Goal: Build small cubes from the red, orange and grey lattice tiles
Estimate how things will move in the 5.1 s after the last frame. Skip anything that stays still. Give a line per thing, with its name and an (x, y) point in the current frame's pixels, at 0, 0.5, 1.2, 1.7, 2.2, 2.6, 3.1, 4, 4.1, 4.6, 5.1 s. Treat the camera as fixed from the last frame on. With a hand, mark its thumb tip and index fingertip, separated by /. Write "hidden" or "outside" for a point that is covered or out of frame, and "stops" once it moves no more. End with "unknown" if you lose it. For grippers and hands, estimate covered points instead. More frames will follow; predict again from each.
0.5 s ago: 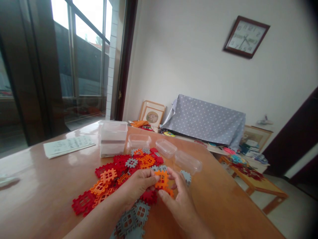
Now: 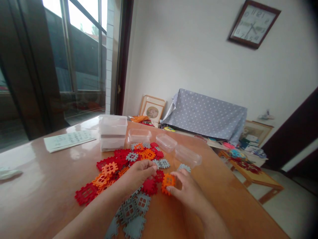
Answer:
orange lattice tile: (169, 181) (168, 186) (167, 187) (164, 186) (164, 186) (164, 186) (164, 186) (164, 186) (164, 186) hidden hidden
orange lattice tile: (147, 155) (147, 155) (147, 155) (147, 155) (147, 155) (147, 155) (143, 156) (156, 167) (155, 169) (159, 166) (163, 170)
left hand: (158, 167)/(158, 172) (156, 165)/(154, 170) (139, 152)/(137, 156) (128, 159)/(132, 153) (145, 174)/(147, 161) (135, 172)/(139, 166) (130, 170)/(134, 166) (153, 167)/(154, 167) (155, 170)/(154, 169) (156, 168)/(152, 168) (160, 173)/(156, 172)
right hand: (169, 187)/(170, 177) (168, 194)/(170, 188) (167, 193)/(170, 187) (166, 187)/(168, 174) (165, 182)/(164, 173) (161, 180)/(159, 173) (143, 168)/(146, 160) (156, 169)/(155, 163) (161, 169)/(160, 164) (162, 177)/(166, 162) (164, 178)/(166, 165)

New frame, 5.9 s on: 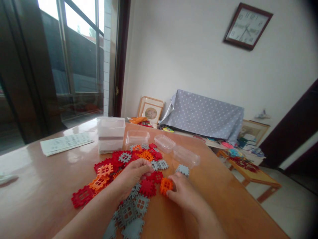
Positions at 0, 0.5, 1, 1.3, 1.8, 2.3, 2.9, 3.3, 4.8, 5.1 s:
orange lattice tile: (146, 156) (146, 156) (146, 156) (146, 156) (146, 156) (148, 156) (156, 157) (163, 173) (167, 184) (167, 185)
left hand: (154, 168)/(152, 169) (153, 166)/(151, 168) (151, 166)/(150, 168) (140, 157)/(139, 160) (139, 163)/(140, 160) (145, 162)/(150, 159) (154, 155)/(155, 159) (166, 169)/(166, 171) (169, 171)/(167, 178) (171, 173)/(169, 180)
right hand: (170, 192)/(169, 189) (169, 194)/(166, 180) (169, 196)/(166, 182) (166, 190)/(166, 177) (162, 182)/(159, 173) (167, 176)/(164, 171) (171, 175)/(170, 162) (170, 183)/(168, 165) (171, 195)/(170, 186) (176, 194)/(171, 174)

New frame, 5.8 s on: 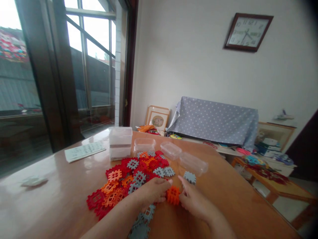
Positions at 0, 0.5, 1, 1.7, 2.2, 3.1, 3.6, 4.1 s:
orange lattice tile: (128, 181) hidden hidden hidden hidden (131, 177) (133, 176) (141, 165)

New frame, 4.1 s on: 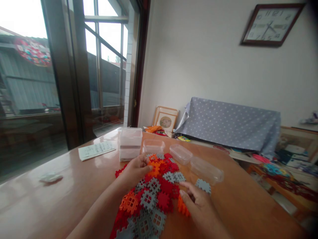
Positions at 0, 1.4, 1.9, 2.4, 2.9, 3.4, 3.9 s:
orange lattice tile: (153, 169) (190, 189) (187, 199) (186, 199) stops
left hand: (152, 168)/(149, 166) (176, 181)/(174, 181) (180, 192)/(178, 188) (184, 199)/(185, 201) (180, 190)/(180, 185) (155, 169)/(155, 166) (139, 164)/(143, 164)
right hand: (181, 191)/(179, 184) (192, 199)/(190, 182) (188, 212)/(187, 200) (187, 212)/(187, 201) (186, 203)/(186, 183) (183, 194)/(185, 178) (185, 192)/(185, 180)

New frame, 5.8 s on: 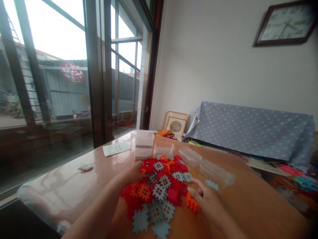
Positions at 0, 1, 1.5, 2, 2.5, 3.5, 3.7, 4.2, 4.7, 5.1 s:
orange lattice tile: (143, 171) (142, 169) (172, 168) (188, 176) (185, 178) (190, 187) (197, 186) (195, 193) (194, 193) (192, 194)
left hand: (142, 177)/(147, 171) (145, 173)/(148, 174) (174, 165)/(174, 163) (181, 169)/(182, 176) (184, 181)/(181, 171) (184, 184)/(184, 177) (182, 177)/(181, 173) (181, 175)/(180, 172) (167, 161)/(167, 158) (144, 149)/(143, 150)
right hand: (191, 188)/(190, 181) (189, 189)/(188, 182) (184, 188)/(182, 181) (190, 182)/(189, 186) (197, 185)/(191, 175) (194, 196)/(190, 182) (199, 195)/(198, 184) (197, 203)/(196, 193) (193, 194)/(194, 185) (171, 196)/(170, 190)

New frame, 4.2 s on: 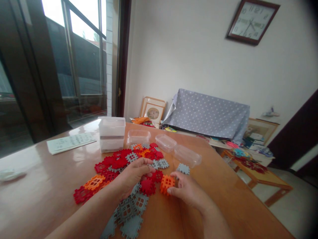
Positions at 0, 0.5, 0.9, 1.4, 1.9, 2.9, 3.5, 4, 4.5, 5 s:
orange lattice tile: (168, 182) (167, 182) (165, 183) (162, 185) (162, 185) (162, 185) (162, 185) hidden hidden hidden
orange lattice tile: (104, 193) (104, 193) (104, 193) (104, 193) (107, 181) (136, 167) (158, 168) (165, 180) stops
left hand: (154, 168)/(153, 164) (139, 154)/(139, 151) (108, 142)/(108, 143) (112, 143)/(113, 144) (114, 143)/(114, 144) (142, 162)/(143, 164) (146, 165)/(148, 165) (145, 162)/(146, 163) (142, 158)/(143, 160) (102, 139)/(103, 139)
right hand: (169, 191)/(169, 181) (166, 183)/(168, 173) (142, 192)/(143, 184) (105, 205)/(107, 188) (120, 178)/(116, 181) (148, 174)/(154, 156) (164, 177)/(164, 162) (168, 185)/(170, 174) (170, 186)/(173, 171) (132, 190)/(130, 179)

